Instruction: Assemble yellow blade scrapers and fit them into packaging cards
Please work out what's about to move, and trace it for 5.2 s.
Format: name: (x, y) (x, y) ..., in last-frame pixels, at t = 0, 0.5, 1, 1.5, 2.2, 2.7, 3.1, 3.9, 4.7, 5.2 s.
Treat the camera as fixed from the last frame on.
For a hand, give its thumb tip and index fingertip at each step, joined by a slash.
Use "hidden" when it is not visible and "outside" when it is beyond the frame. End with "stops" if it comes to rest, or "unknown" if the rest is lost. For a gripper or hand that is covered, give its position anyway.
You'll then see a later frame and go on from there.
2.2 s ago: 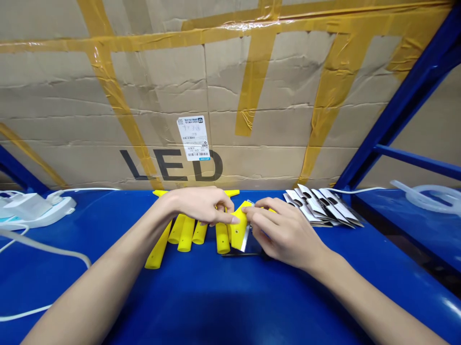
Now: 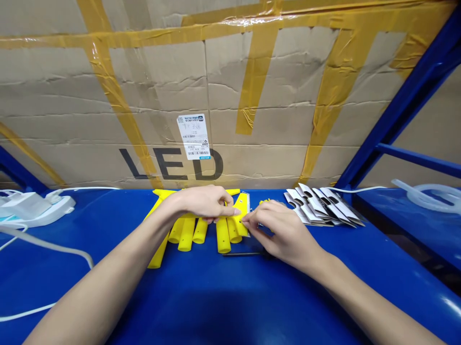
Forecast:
yellow blade scraper: (237, 216) (235, 212) (236, 218) (244, 216) (253, 213) (212, 223) (205, 223) (204, 225) (203, 229) (193, 225)
left hand: (242, 216)/(223, 219) (241, 211)/(221, 217) (238, 219)/(223, 222) (248, 216)/(227, 218) (220, 220)/(264, 228) (241, 209)/(243, 195) (230, 205)/(229, 196) (230, 210)/(230, 199) (233, 215)/(232, 204) (218, 205)/(218, 195)
right hand: (250, 222)/(253, 232) (256, 226)/(248, 230) (259, 230)/(245, 233) (255, 204)/(257, 206) (260, 209)/(262, 213) (270, 196)/(272, 205) (265, 228)/(261, 231) (259, 214)/(267, 216) (253, 213)/(262, 203) (263, 228)/(258, 231)

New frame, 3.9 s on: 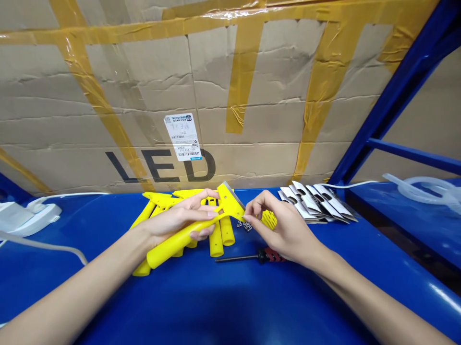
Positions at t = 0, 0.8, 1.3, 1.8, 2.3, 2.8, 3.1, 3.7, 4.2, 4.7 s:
yellow blade scraper: (193, 230) (192, 235) (182, 231) (190, 234) (196, 244) (202, 249) (204, 250) (200, 251) (190, 235) (191, 244)
red and black screwdriver: (267, 255) (267, 255) (267, 255) (267, 255) (267, 255) (267, 255) (267, 255) (267, 255) (270, 262) (289, 206)
left hand: (220, 213)/(220, 202) (222, 219)/(223, 207) (208, 209)/(208, 197) (216, 212)/(215, 202) (229, 223)/(225, 210) (234, 232)/(232, 218) (236, 233)/(232, 218) (234, 236)/(230, 220) (219, 211)/(218, 201) (220, 216)/(213, 202)
right hand: (250, 216)/(258, 218) (244, 215)/(254, 204) (256, 229)/(251, 233) (261, 237)/(250, 237) (247, 213)/(249, 213) (244, 214)/(244, 213) (247, 215)/(244, 208) (238, 218)/(243, 202) (280, 271)/(271, 247) (290, 211)/(282, 214)

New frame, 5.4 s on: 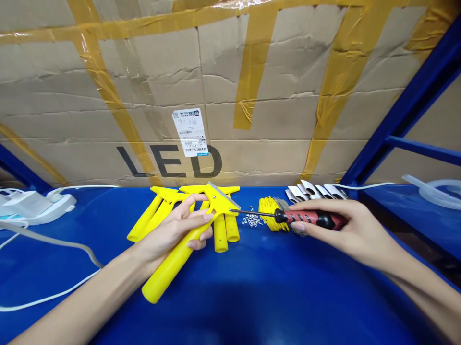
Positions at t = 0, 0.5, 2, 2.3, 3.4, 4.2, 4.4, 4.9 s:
yellow blade scraper: (188, 244) (200, 252) (202, 261) (202, 261) (201, 258) stops
red and black screwdriver: (295, 218) (288, 207) (286, 207) (286, 206) (284, 206) (285, 207) (286, 206) (285, 211)
left hand: (216, 216)/(209, 199) (225, 216)/(211, 205) (228, 217)/(211, 205) (231, 218)/(212, 207) (228, 217)/(211, 207) stops
right hand: (292, 223)/(286, 212) (301, 209)/(297, 200) (311, 193)/(311, 197) (311, 195)/(311, 196) (309, 201)/(303, 195) (310, 199)/(304, 199) (309, 205)/(302, 196) (298, 212)/(295, 202)

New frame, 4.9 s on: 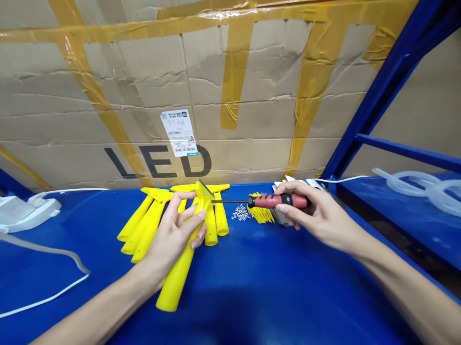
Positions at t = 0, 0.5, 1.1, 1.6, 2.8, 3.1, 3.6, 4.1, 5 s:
red and black screwdriver: (264, 201) (275, 196) (274, 198) (274, 198) (261, 197) (263, 197) (268, 194) stops
left hand: (212, 210)/(196, 201) (214, 211)/(204, 205) (218, 214)/(209, 207) (218, 214)/(208, 208) (216, 210)/(200, 198) (216, 212)/(202, 197) (219, 212)/(204, 197) (217, 210)/(201, 197) (218, 211)/(203, 201)
right hand: (277, 202)/(275, 194) (284, 194)/(290, 190) (283, 196)/(288, 192) (284, 195)/(289, 191) (285, 193)/(283, 189) (289, 189)/(287, 186) (292, 184)/(287, 187) (289, 188)/(282, 188) (291, 186)/(284, 188)

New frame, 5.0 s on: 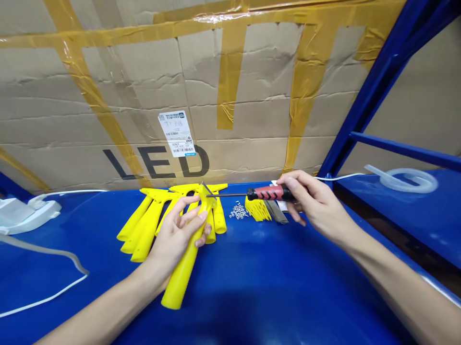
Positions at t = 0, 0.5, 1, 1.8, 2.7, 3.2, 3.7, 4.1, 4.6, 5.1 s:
yellow blade scraper: (190, 247) (189, 248) (192, 250) (193, 252) (174, 231) (192, 209) (199, 211) (217, 216) (236, 209) (238, 210)
red and black screwdriver: (263, 194) (260, 194) (263, 193) (265, 194) (275, 192) (240, 230) (241, 239) stops
left hand: (215, 208)/(201, 199) (216, 209)/(199, 201) (218, 210)/(201, 199) (218, 210)/(203, 196) (196, 188)/(187, 179) (219, 173)/(215, 165) (224, 176)/(213, 165) (253, 184)/(252, 183) (272, 180)/(270, 191) (274, 181)/(273, 192)
right hand: (285, 183)/(279, 185) (285, 184)/(276, 181) (286, 181)/(281, 185) (285, 181)/(279, 187) (269, 187)/(274, 187) (243, 243)/(238, 231) (240, 207)/(245, 214) (288, 197)/(286, 199) (309, 190)/(309, 183) (328, 195)/(318, 180)

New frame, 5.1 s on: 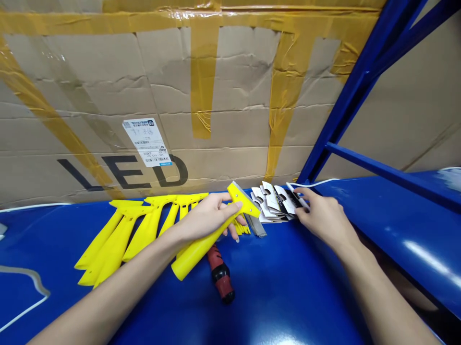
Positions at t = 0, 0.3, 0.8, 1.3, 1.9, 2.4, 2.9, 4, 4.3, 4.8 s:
yellow blade scraper: (211, 235) (204, 225) (199, 191) (195, 190) (211, 188) (210, 204) (219, 225) (224, 238) (220, 237) (215, 221)
black and white packaging card: (296, 197) (290, 185) (248, 206) (245, 210) (233, 223) (217, 241) (209, 213) (205, 212) (199, 210) (211, 180)
left hand: (249, 202)/(248, 212) (223, 184)/(228, 196) (189, 168)/(193, 167) (184, 168)/(188, 168) (201, 166)/(205, 166) (192, 172)/(181, 169) (194, 181)/(182, 179) (208, 194)/(196, 195) (202, 193)/(194, 192) (209, 196)/(218, 189)
right hand: (303, 207)/(295, 191) (293, 188)/(296, 185) (251, 199)/(252, 211) (247, 205)/(248, 219) (234, 219)/(231, 206) (213, 233)/(222, 206) (205, 193)/(227, 185) (211, 170)/(217, 175) (206, 196)/(210, 179) (221, 162)/(237, 168)

